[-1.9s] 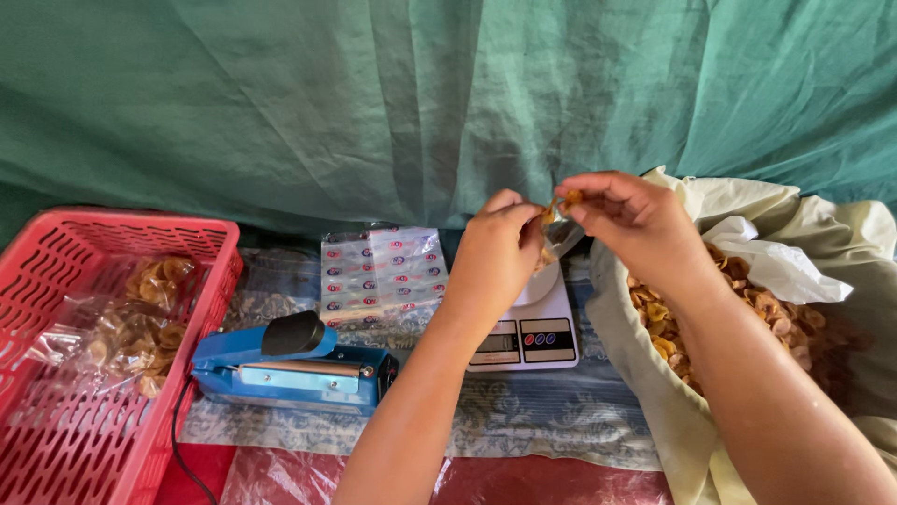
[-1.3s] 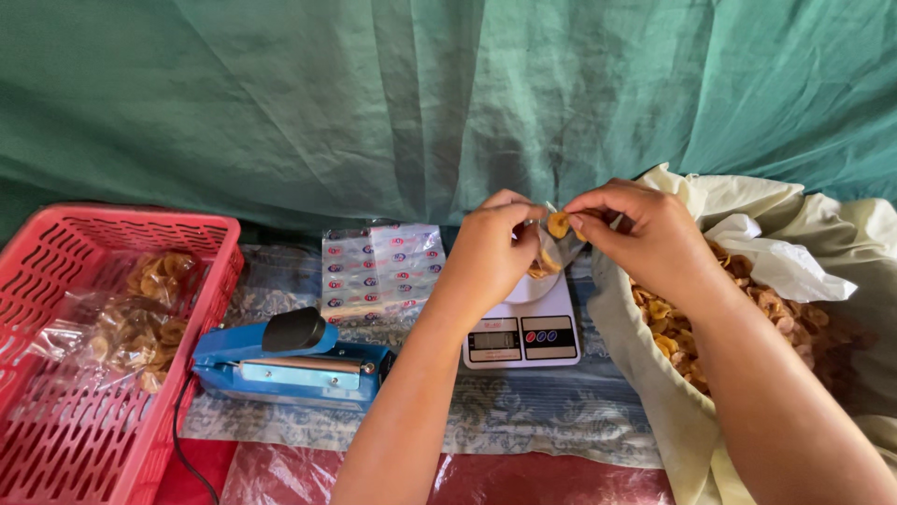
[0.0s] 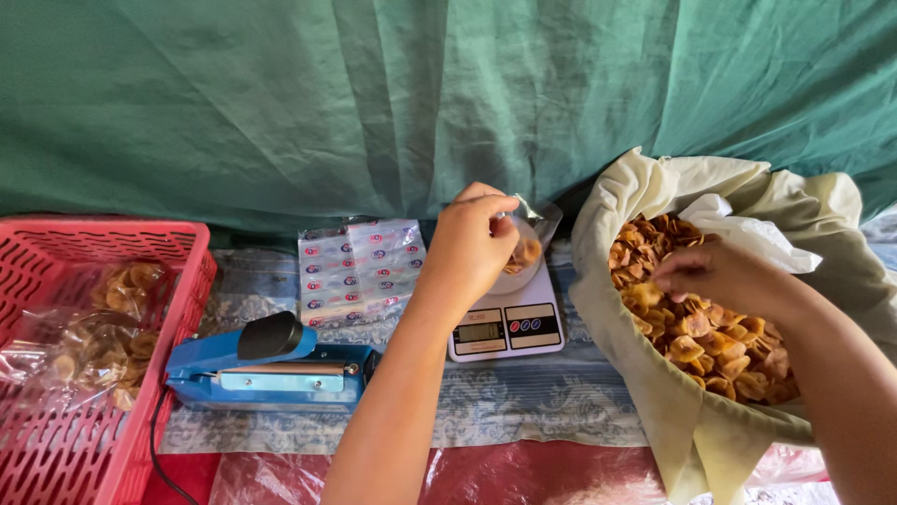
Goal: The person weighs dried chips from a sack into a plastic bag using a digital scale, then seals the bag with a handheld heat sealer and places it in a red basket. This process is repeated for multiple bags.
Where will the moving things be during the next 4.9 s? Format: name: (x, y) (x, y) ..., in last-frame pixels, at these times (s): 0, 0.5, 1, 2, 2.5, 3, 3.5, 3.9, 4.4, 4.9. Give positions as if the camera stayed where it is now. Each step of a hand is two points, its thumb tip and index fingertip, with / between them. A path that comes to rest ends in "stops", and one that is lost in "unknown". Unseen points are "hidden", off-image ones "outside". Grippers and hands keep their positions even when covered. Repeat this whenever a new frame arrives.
small clear plastic bag of chips: (526, 241) (534, 246) (520, 241) (507, 239) (523, 244) (526, 252) (501, 233) (504, 245) (509, 263) (518, 261)
dried chip: (643, 295) (537, 248) hidden hidden hidden hidden hidden hidden hidden hidden
dried chip: hidden hidden hidden hidden (643, 276) (534, 219) hidden hidden hidden hidden
left hand: (506, 221)/(516, 203) (513, 232)/(520, 208) (498, 219)/(507, 201) (488, 215)/(496, 196) (507, 220)/(514, 203) (507, 232)/(515, 212) (465, 212)/(473, 197) (482, 210)/(474, 213) (486, 270)/(501, 266) (493, 279)/(505, 273)
right hand: (653, 285)/(649, 282) (574, 213)/(566, 194) (645, 279)/(638, 269) (638, 331)/(631, 300) (656, 267)/(653, 259) (550, 221)/(539, 206) (533, 222)/(526, 216) (547, 240)/(539, 238) (546, 276)/(513, 270) (564, 283)/(545, 276)

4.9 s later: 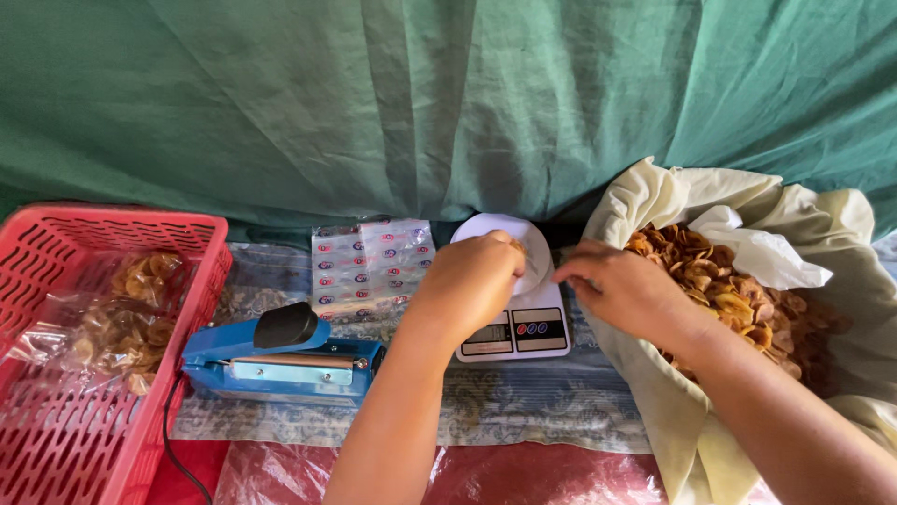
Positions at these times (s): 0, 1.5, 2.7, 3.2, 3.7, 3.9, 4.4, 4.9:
small clear plastic bag of chips: (530, 262) (531, 259) (518, 251) (530, 263) (517, 261) (517, 249) stops
left hand: (504, 279)/(516, 273) (520, 236)/(538, 226) (507, 230)/(523, 213) (514, 245)/(531, 225) (499, 239)/(523, 224) (491, 223)/(513, 215) (494, 271)/(517, 268) (488, 269)/(504, 263)
right hand: (575, 285)/(556, 277) (662, 310)/(652, 309) (651, 300)/(651, 291) (557, 242)/(547, 228) (550, 267)/(529, 249) (560, 241)/(545, 229) (555, 300)/(533, 287) (658, 296)/(647, 281)

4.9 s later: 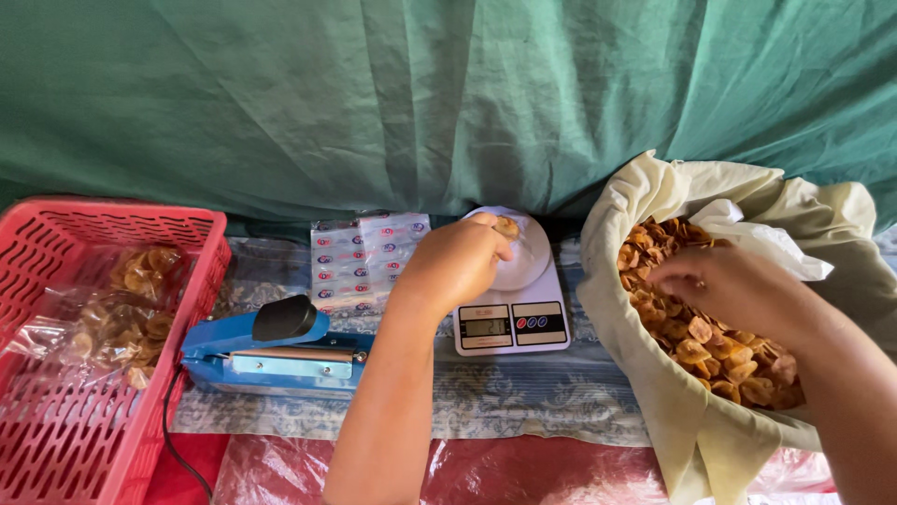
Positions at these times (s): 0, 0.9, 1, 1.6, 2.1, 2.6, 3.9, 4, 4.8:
small clear plastic bag of chips: (514, 245) (529, 271) (534, 269) (519, 241) (526, 252) (517, 236) (505, 238) stops
dried chip: hidden (626, 248) (594, 230) hidden hidden hidden hidden hidden hidden
left hand: (488, 262)/(505, 257) (530, 240)/(548, 232) (532, 240)/(553, 227) (504, 223)/(529, 212) (514, 231)/(537, 217) (490, 223)/(517, 207) (495, 259)/(515, 257) (496, 259)/(516, 257) (464, 238)/(476, 231)
right hand: (660, 289)/(648, 274) (644, 256)/(636, 239) (613, 241)/(604, 221) (676, 306)/(659, 286) (610, 236)/(608, 217) (554, 228)/(534, 208) (582, 295)/(567, 286) (605, 296)/(586, 289) (671, 305)/(671, 299)

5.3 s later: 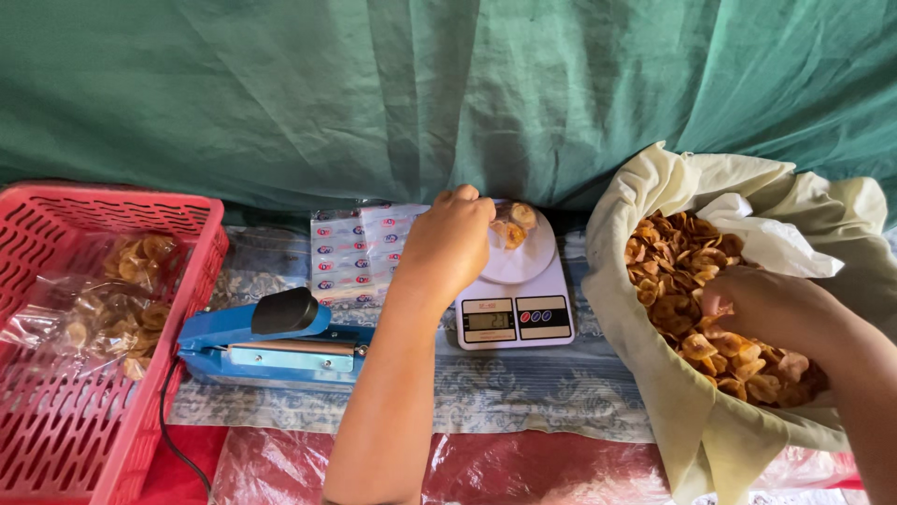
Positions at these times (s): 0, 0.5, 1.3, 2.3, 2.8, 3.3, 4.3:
left hand: (473, 230)/(484, 225) (478, 231)/(488, 225) (502, 248)/(518, 244) (506, 248)/(521, 246) (462, 222)/(472, 217) (466, 225)/(471, 221) (486, 240)/(483, 230)
right hand: (714, 324)/(705, 304) (573, 283)/(566, 276) (568, 274)/(548, 253) (624, 253)/(602, 236) (714, 283)/(710, 282) (549, 282)/(549, 272) (560, 251)/(554, 238)

